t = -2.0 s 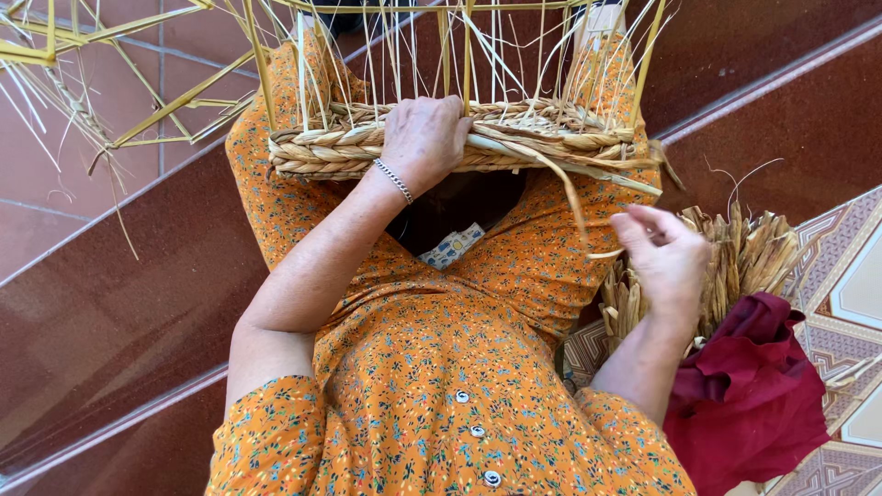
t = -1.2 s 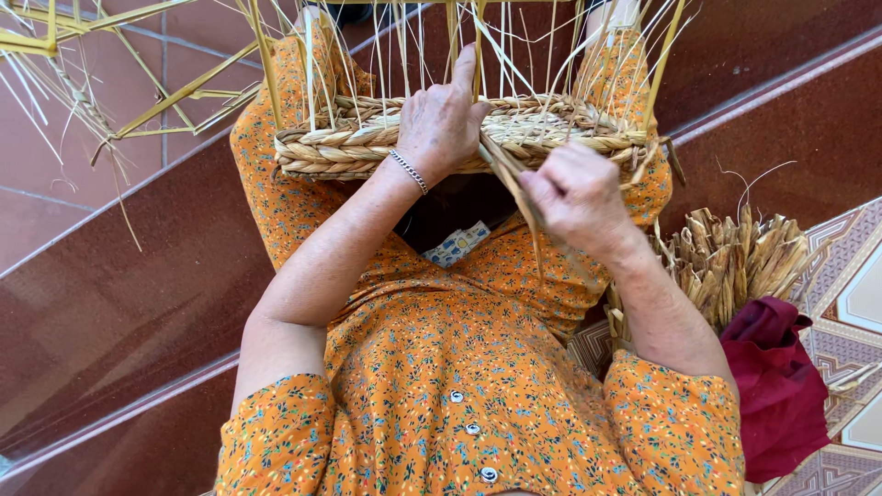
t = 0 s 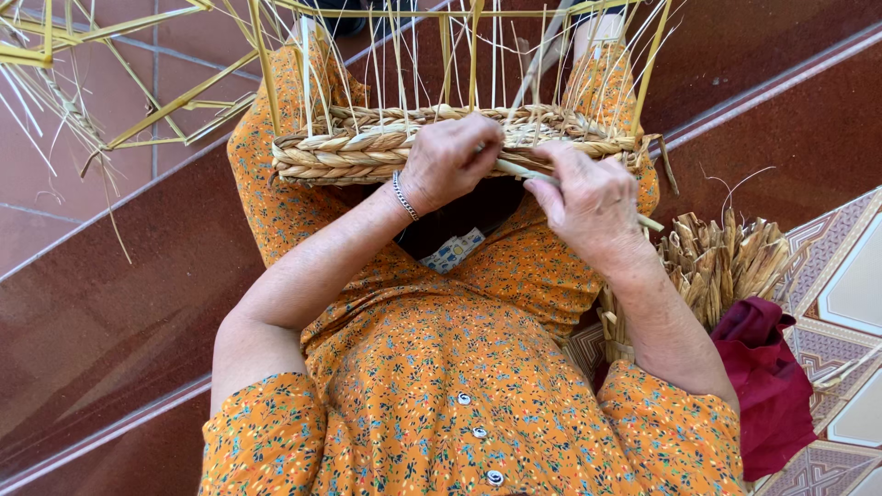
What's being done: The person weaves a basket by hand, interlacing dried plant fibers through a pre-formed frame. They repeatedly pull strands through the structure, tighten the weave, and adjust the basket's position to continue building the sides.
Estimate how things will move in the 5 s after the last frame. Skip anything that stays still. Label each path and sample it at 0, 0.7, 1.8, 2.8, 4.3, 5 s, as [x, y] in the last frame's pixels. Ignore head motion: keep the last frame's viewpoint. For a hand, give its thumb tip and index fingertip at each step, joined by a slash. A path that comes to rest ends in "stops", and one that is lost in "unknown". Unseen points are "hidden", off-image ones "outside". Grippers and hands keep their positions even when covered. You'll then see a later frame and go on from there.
left hand: [497, 140]/[496, 135] [484, 148]/[501, 122] [476, 118]/[473, 109] [474, 142]/[477, 131] [511, 167]/[516, 142] [508, 166]/[509, 156]
right hand: [524, 184]/[537, 157] [550, 157]/[557, 132] [528, 156]/[550, 158] [647, 192]/[657, 193] [539, 156]/[533, 133] [524, 134]/[555, 136]

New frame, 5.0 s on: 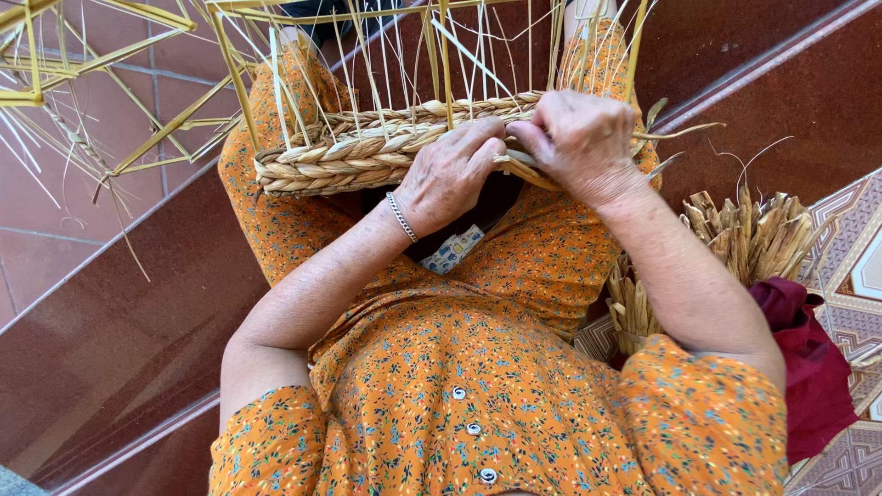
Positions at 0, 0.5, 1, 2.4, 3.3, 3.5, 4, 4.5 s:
left hand: [495, 161]/[494, 152] [490, 116]/[483, 84] [514, 120]/[513, 120] [520, 141]/[518, 130] [510, 108]/[513, 104] [525, 114]/[538, 101] [560, 157]/[536, 138] [520, 150]/[537, 141]
right hand: [511, 126]/[544, 125] [609, 149]/[630, 150] [547, 176]/[562, 164] [550, 134]/[580, 115] [557, 166]/[569, 161] [580, 175]/[590, 159] [605, 131]/[607, 120] [547, 118]/[581, 119]

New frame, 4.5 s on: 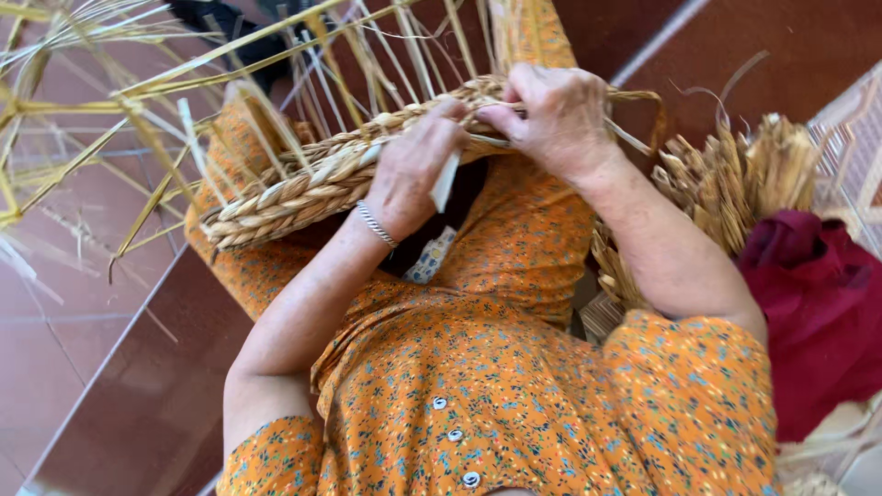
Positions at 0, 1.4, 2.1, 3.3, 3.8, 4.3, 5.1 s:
left hand: [450, 153]/[457, 142] [453, 159]/[455, 152] [450, 101]/[435, 56] [488, 125]/[482, 111] [478, 95]/[469, 77] [471, 100]/[467, 79] [472, 104]/[469, 89]
right hand: [474, 112]/[509, 104] [492, 128]/[506, 123] [509, 150]/[533, 128] [523, 105]/[547, 84] [568, 105]/[584, 103] [828, 137]/[842, 130] [808, 149]/[817, 142]

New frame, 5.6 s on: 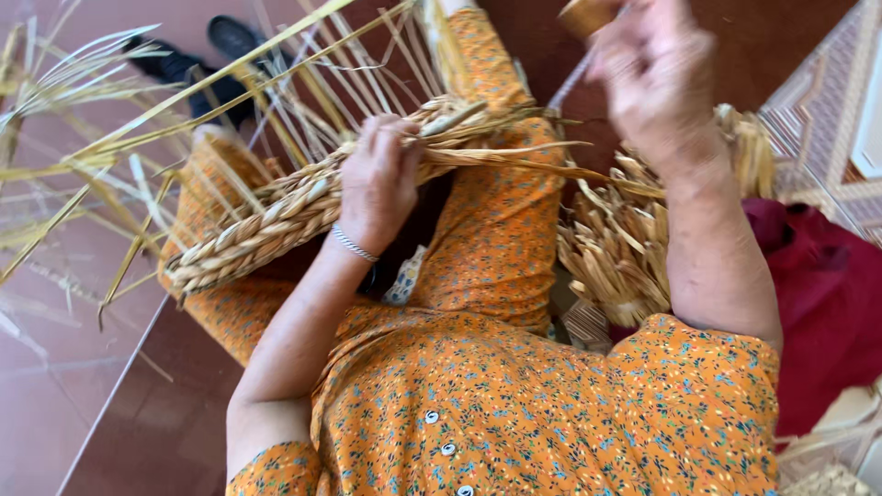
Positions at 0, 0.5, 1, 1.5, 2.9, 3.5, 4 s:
long dried fiber strand: [590, 19] [564, 103] [598, 68] [575, 50] [564, 94] [626, 67] [592, 65]
left hand: [416, 141]/[413, 132] [425, 177]/[423, 171] [422, 119]/[369, 52] [458, 107]/[453, 111] [443, 109]/[442, 100] [444, 106]/[418, 64] [439, 127]/[458, 85]
right hand: [613, 30]/[608, 33] [446, 138]/[464, 130] [483, 145]/[505, 129] [476, 161]/[465, 129] [491, 100]/[498, 87] [515, 113]/[535, 92] [561, 139]/[554, 116]

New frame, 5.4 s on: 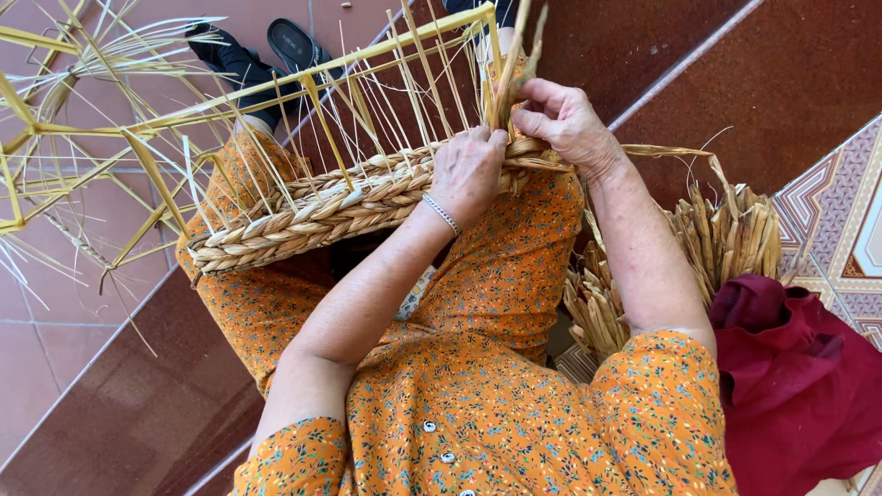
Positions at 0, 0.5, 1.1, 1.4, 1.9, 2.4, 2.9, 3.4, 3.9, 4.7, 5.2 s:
partly woven basket on frame: [351, 172] [349, 176] [365, 168] [372, 171] [374, 172] [365, 168] [362, 170] [294, 137] [377, 174] [334, 214] [323, 221]
left hand: [491, 152]/[496, 142] [469, 159]/[475, 133] [456, 246]/[466, 203] [393, 241]/[370, 202] [399, 243]/[374, 182] [421, 231]/[404, 177] [532, 126]/[528, 131] [413, 45]/[396, 73] [283, 221]/[285, 226] [288, 222]/[284, 229] [300, 239]/[308, 248]
right hand: [513, 113]/[498, 92] [523, 120]/[514, 114] [613, 86]/[582, 105] [677, 94]/[653, 102] [701, 107]/[662, 114] [708, 108]/[673, 122] [753, 115]/[704, 117] [622, 80]/[612, 81] [494, 220]/[503, 221] [291, 305]/[272, 290] [306, 265]/[291, 268]

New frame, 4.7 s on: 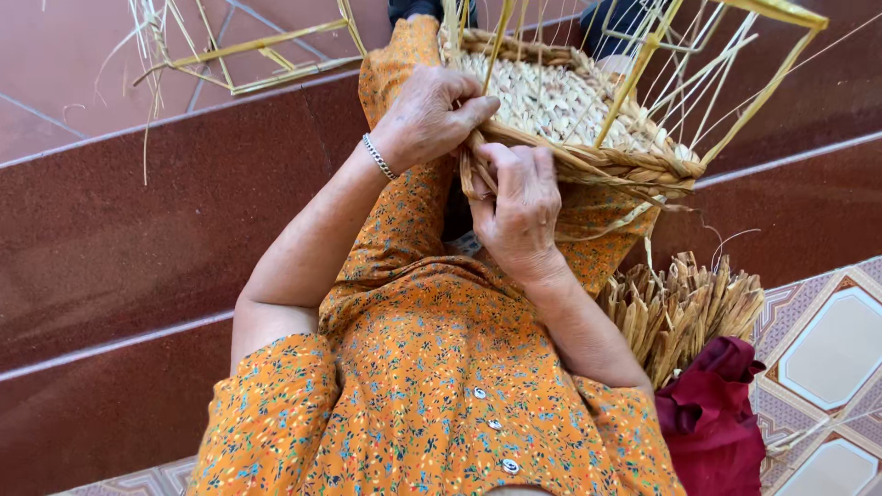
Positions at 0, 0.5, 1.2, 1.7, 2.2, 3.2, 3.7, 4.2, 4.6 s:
partly woven basket on frame: [565, 110] [561, 109] [569, 105] [564, 108] [558, 101] [568, 108] [565, 104] [578, 93] [572, 81]
dried fiber strand: hidden hidden hidden hidden hidden hidden [745, 277] [752, 228] [637, 207]
left hand: [494, 102]/[470, 109] [505, 119]/[489, 134] [485, 146]/[491, 77] [511, 167]/[517, 108] [513, 148]/[522, 123] [452, 86]/[460, 87] [459, 94]/[463, 84] [479, 114]/[481, 104] [479, 152]/[481, 140]
right hand: [468, 169]/[486, 142] [534, 135]/[529, 128] [534, 145]/[547, 134] [540, 140]/[542, 124] [554, 152]/[553, 149] [580, 244]/[581, 242] [730, 261]/[738, 262] [759, 205]/[759, 212] [516, 129]/[528, 122]

